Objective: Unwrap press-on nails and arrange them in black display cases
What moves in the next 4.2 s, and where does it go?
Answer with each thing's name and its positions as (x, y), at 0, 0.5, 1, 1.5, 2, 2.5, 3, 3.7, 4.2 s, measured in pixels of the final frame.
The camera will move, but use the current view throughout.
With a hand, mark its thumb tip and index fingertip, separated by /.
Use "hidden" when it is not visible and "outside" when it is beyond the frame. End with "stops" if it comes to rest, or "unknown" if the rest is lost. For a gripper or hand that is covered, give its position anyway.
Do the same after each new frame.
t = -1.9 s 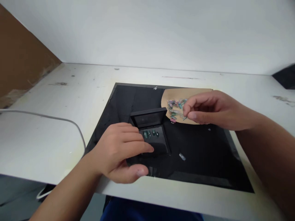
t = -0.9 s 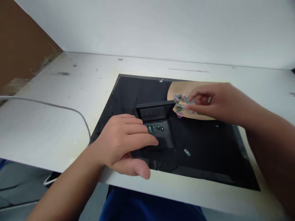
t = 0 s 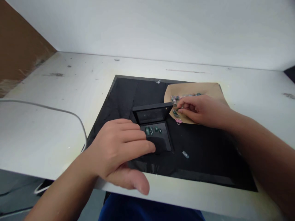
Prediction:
slim green press-on nail: (177, 109) (186, 95) (191, 92) (200, 92) (210, 97) (212, 91) (248, 94) (185, 145) hidden
left hand: (158, 207)/(150, 154) (157, 200)/(150, 152) (153, 209)/(151, 154) (152, 199)/(148, 154) (156, 192)/(149, 152) (152, 170)/(151, 151) (153, 157)/(150, 151) (169, 181)/(169, 150) (176, 164)/(175, 146)
right hand: (180, 112)/(179, 111) (184, 97)/(185, 100) (187, 93)/(189, 97) (194, 96)/(195, 95) (205, 96)/(203, 102) (207, 94)/(207, 92) (211, 100)/(251, 92) (179, 154)/(187, 159) (161, 152)/(163, 163)

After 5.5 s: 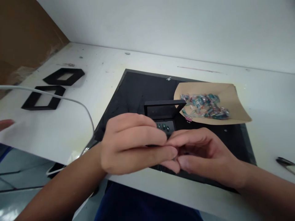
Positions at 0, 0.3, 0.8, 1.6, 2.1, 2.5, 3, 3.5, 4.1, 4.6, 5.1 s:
slim green press-on nail: hidden hidden (177, 127) (173, 125) (170, 126) (170, 125) (171, 128) (170, 125) stops
right hand: (174, 165)/(163, 155) (166, 170)/(154, 158) (174, 134)/(172, 126) (173, 129)/(170, 122) (175, 129)/(168, 120) (177, 126)/(168, 119) (180, 130)/(168, 122) (234, 102)/(225, 98) (225, 105)/(209, 98) (235, 110)/(223, 102) (229, 111)/(218, 107)

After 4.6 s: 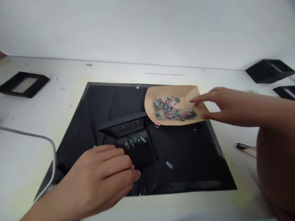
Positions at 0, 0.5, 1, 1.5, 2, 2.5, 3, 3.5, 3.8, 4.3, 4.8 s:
wide green press-on nail: hidden hidden hidden (189, 116) (196, 108) (259, 147) (170, 189) (148, 192) (152, 204) (149, 200) (145, 191)
left hand: (133, 171)/(138, 174) (129, 168)/(138, 168) (128, 169)/(137, 164) (127, 167)/(136, 164) (127, 169)/(137, 167) (125, 161)/(134, 161) (134, 205)/(139, 185) (154, 208)/(159, 190) (155, 211)/(162, 204) (155, 216)/(159, 202) (150, 211)/(152, 196)
right hand: (199, 111)/(189, 104) (194, 114)/(185, 110) (203, 98)/(195, 91) (194, 117)/(192, 116) (198, 111)/(200, 111) unknown

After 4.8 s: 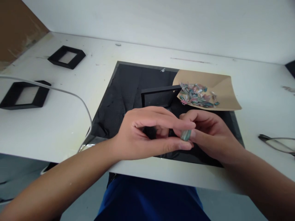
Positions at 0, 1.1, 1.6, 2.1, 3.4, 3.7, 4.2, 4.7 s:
wide green press-on nail: (186, 135) (176, 124) hidden hidden (154, 129) (155, 133) hidden hidden
left hand: (190, 148)/(199, 132) (184, 136)/(189, 119) (155, 142)/(155, 137) (151, 149)/(161, 143) (150, 137)/(152, 128) (152, 137)/(153, 133) (156, 141)/(160, 133) (151, 131)/(157, 125)
right hand: (185, 130)/(187, 135) (178, 124)/(180, 120) (173, 137)/(169, 134) (173, 135)/(177, 138) (172, 129)/(166, 125) (169, 128)/(167, 128) (166, 128)/(165, 131) (165, 127)/(166, 129)

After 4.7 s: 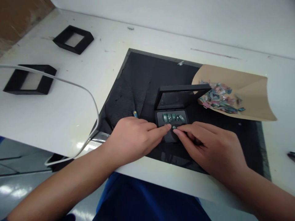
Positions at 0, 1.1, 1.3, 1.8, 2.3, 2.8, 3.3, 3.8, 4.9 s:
green press-on nail with rhinestones: hidden hidden hidden hidden (202, 92) outside hidden (204, 134) (181, 129)
left hand: (162, 134)/(169, 127) (166, 138)/(163, 136) (167, 138)/(165, 136) (167, 141)/(157, 142) (165, 140)/(155, 143) (163, 140)/(155, 143) (160, 134)/(153, 141) (160, 136)/(150, 141) (164, 139)/(149, 142)
right hand: (179, 131)/(179, 132) (178, 135)/(167, 130) (176, 133)/(168, 130) (227, 97)/(217, 93) (204, 95)/(207, 98) unknown

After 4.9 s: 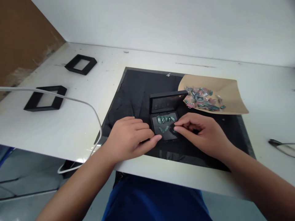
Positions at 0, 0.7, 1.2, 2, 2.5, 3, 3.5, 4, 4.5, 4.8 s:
left hand: (159, 136)/(147, 141) (158, 134)/(149, 137) (160, 138)/(161, 132) (164, 135)/(164, 128) (162, 133)/(162, 126) (165, 141)/(161, 129) (162, 136)/(160, 128) (159, 144)/(159, 135) (157, 140)/(158, 136) (157, 136)/(159, 135)
right hand: (175, 128)/(175, 128) (174, 135)/(170, 130) (172, 131)/(167, 125) (174, 132)/(169, 125) (179, 141)/(172, 135) (252, 82)/(249, 77) (191, 102)/(185, 103) (198, 91)/(194, 95) (208, 91)/(201, 96) (194, 102)/(186, 102)

